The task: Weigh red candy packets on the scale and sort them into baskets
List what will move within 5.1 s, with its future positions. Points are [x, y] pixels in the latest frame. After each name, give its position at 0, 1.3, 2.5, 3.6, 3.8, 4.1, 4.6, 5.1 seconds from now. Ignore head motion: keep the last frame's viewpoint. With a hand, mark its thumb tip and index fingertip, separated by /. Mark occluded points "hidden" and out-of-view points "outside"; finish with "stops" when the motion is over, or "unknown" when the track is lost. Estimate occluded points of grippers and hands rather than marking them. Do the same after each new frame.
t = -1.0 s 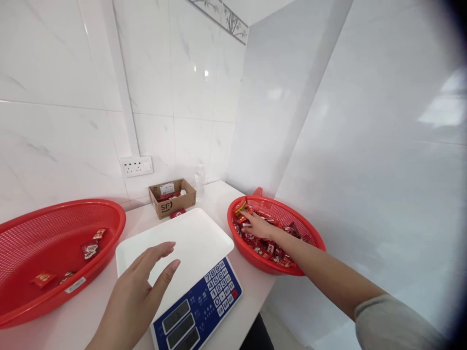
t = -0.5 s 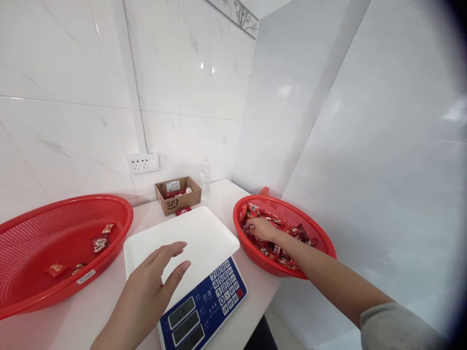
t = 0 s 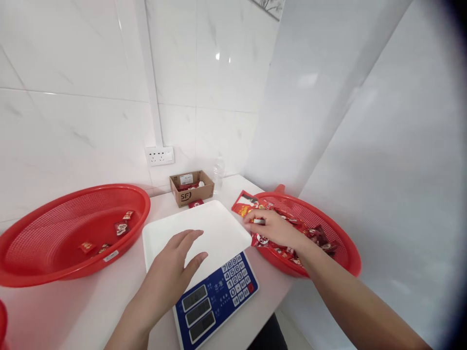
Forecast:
large red packet with yellow print: [246, 204] [191, 247] [189, 249] [161, 252] [163, 253] [166, 254] [158, 257] [158, 256]
left hand: [199, 252]/[200, 235] [195, 259]/[198, 252] [192, 258]/[195, 249] [201, 269]/[201, 252] [208, 269]/[209, 243] [215, 276]/[215, 255] [208, 271]/[207, 257] [203, 261]/[205, 244]
right hand: [250, 222]/[247, 223] [261, 228]/[257, 221] unknown

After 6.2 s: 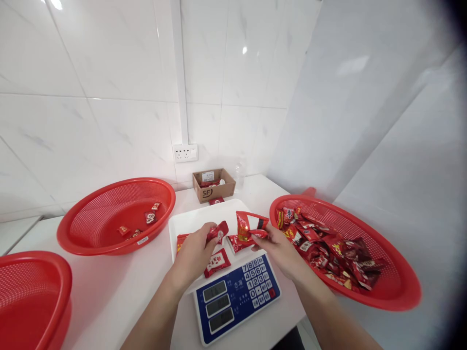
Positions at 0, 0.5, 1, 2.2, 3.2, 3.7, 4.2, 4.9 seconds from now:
large red packet with yellow print: [182, 243] [182, 243] [182, 243] [182, 243] [182, 243] [182, 243] [182, 243] [187, 233]
flat red packet with plain back: [252, 223] [241, 220] [235, 214] [231, 228] stops
small red and yellow candy: [243, 232] [238, 239] [236, 253] stops
left hand: [215, 236]/[219, 228] [209, 233]/[212, 231] [206, 233]/[210, 228] [211, 272]/[208, 243] [203, 283]/[199, 248] [172, 327]/[166, 284] [185, 295]/[185, 266] [183, 240]/[185, 239]
right hand: [250, 234]/[247, 229] [241, 225]/[241, 225] [242, 222]/[238, 212] [244, 251]/[236, 231] [263, 266]/[252, 250] [284, 308]/[274, 292] [262, 260]/[254, 248] [249, 250]/[240, 235]

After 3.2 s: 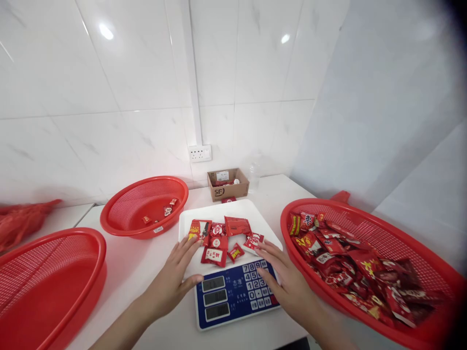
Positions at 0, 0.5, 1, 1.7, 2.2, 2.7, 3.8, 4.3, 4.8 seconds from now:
large red packet with yellow print: [198, 231] [198, 231] [198, 231] [194, 226] [286, 280] [314, 257] [306, 264] stops
red packet with large white round logo: [253, 242] [253, 242] [253, 242] [253, 242] [253, 242] [253, 242] [232, 248] [240, 244] [227, 241]
red packet with white rectangular label: [214, 256] [214, 256] [214, 256] [214, 256] [222, 259] [223, 258] hidden hidden hidden
small red packet with white logo: [217, 229] [217, 229] [217, 229] [217, 229] [217, 229] [217, 229] [196, 227] [198, 220] [198, 220]
red packet with small round emblem: [217, 242] [217, 242] [217, 242] [217, 242] [217, 242] hidden hidden hidden [198, 235]
flat red packet with plain back: [237, 226] [237, 226] [237, 226] [237, 226] [237, 226] [237, 226] [216, 228] [214, 218] [212, 218]
small red and yellow candy: [236, 253] [236, 253] [236, 253] [236, 253] [236, 253] [236, 253] [217, 255] hidden hidden
left hand: [200, 273]/[200, 241] [171, 303]/[168, 267] [183, 279]/[187, 255] [185, 232]/[189, 231] [225, 262]/[230, 253] [233, 270]/[232, 241] [225, 272]/[233, 240] [242, 251]/[240, 228] [236, 262]/[234, 252]
right hand: [260, 268]/[252, 250] [279, 314]/[271, 296] [259, 261]/[254, 249] [247, 250]/[242, 235] [278, 277]/[267, 259] [304, 250]/[299, 242] [298, 258]/[291, 245] [297, 258]/[289, 244] [297, 264]/[291, 244]

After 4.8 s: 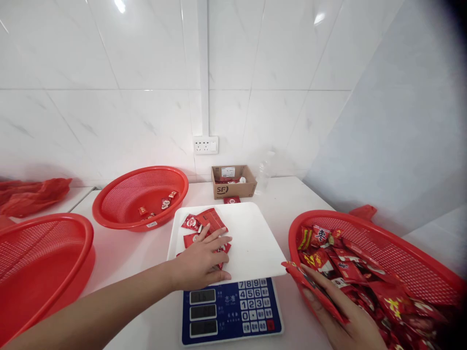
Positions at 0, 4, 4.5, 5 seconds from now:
flat red packet with plain back: [210, 220] [219, 226] stops
red plastic basket: [40, 270] hidden [132, 203] [133, 205]

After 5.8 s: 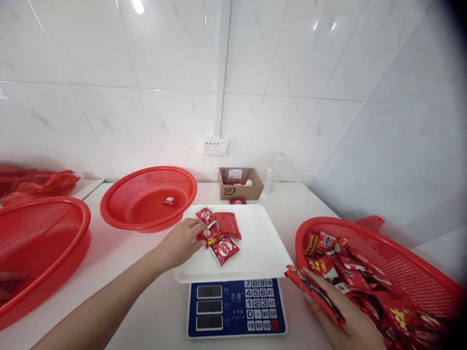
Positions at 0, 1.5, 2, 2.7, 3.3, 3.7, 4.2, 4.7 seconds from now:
large red packet with yellow print: [314, 295] [310, 294] [310, 293] [311, 293] [310, 294] [309, 294] [310, 293] [268, 257]
red packet with large white round logo: [224, 249] [224, 249] [224, 249] [224, 249] [232, 243] hidden hidden hidden
small red packet with white logo: [206, 216] [205, 219] [182, 191] hidden hidden hidden hidden hidden
red packet with small round emblem: [207, 233] [163, 212] [163, 212] [163, 212] [163, 212] [163, 212] hidden hidden
flat red packet with plain back: [228, 225] [228, 225] [228, 225] [228, 225] [232, 223] [235, 229] [181, 195] [167, 205]
small red and yellow candy: [212, 241] [212, 241] [212, 241] [181, 200] [174, 201] [174, 201] hidden hidden
left hand: [201, 238]/[207, 231] [205, 221]/[206, 216] [182, 197]/[184, 193] [188, 206]/[192, 208] [242, 245]/[239, 224] [233, 237]/[238, 231] [184, 195]/[185, 189] [212, 229]/[214, 214]
right hand: [309, 294]/[300, 271] [309, 295]/[298, 271] [309, 297]/[298, 271] [310, 297]/[298, 272] [310, 295]/[297, 272] [309, 296]/[298, 273] [308, 295]/[297, 273] [266, 260]/[261, 255]

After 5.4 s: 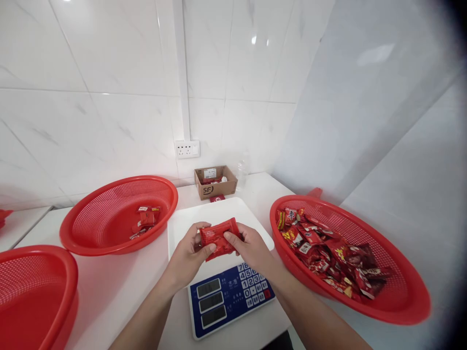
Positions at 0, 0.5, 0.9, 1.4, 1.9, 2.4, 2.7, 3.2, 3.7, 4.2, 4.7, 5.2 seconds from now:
large red packet with yellow print: [220, 238] [208, 231] stops
red and white checkered packet: hidden hidden hidden hidden hidden hidden [303, 225] [213, 246] [200, 246] [208, 259] [202, 255] [214, 262]
small dark red packet with white patch: hidden hidden hidden hidden hidden hidden hidden [219, 245] [228, 225] stops
red packet with black lettering: hidden hidden hidden hidden hidden hidden hidden [214, 241] [197, 225] [213, 244] [230, 239] [231, 236]
left hand: [217, 242]/[212, 227] [205, 236]/[206, 220] [207, 250]/[209, 238] [211, 252]/[212, 236] [210, 252]/[210, 236] [209, 253]/[211, 236] [214, 250]/[215, 230] [219, 242]/[215, 224] [200, 229]/[197, 224] [217, 251]/[213, 230] [204, 241]/[204, 225] [210, 242]/[216, 233]
right hand: [224, 231]/[222, 235] [212, 254]/[207, 235] [269, 233]/[262, 223] [307, 273]/[281, 242] [303, 265]/[290, 255] [308, 267]/[293, 259] [297, 229]/[292, 220] [215, 259]/[205, 226] [226, 225]/[226, 206] [223, 240]/[216, 230] [237, 234]/[233, 228] [218, 259]/[211, 256]

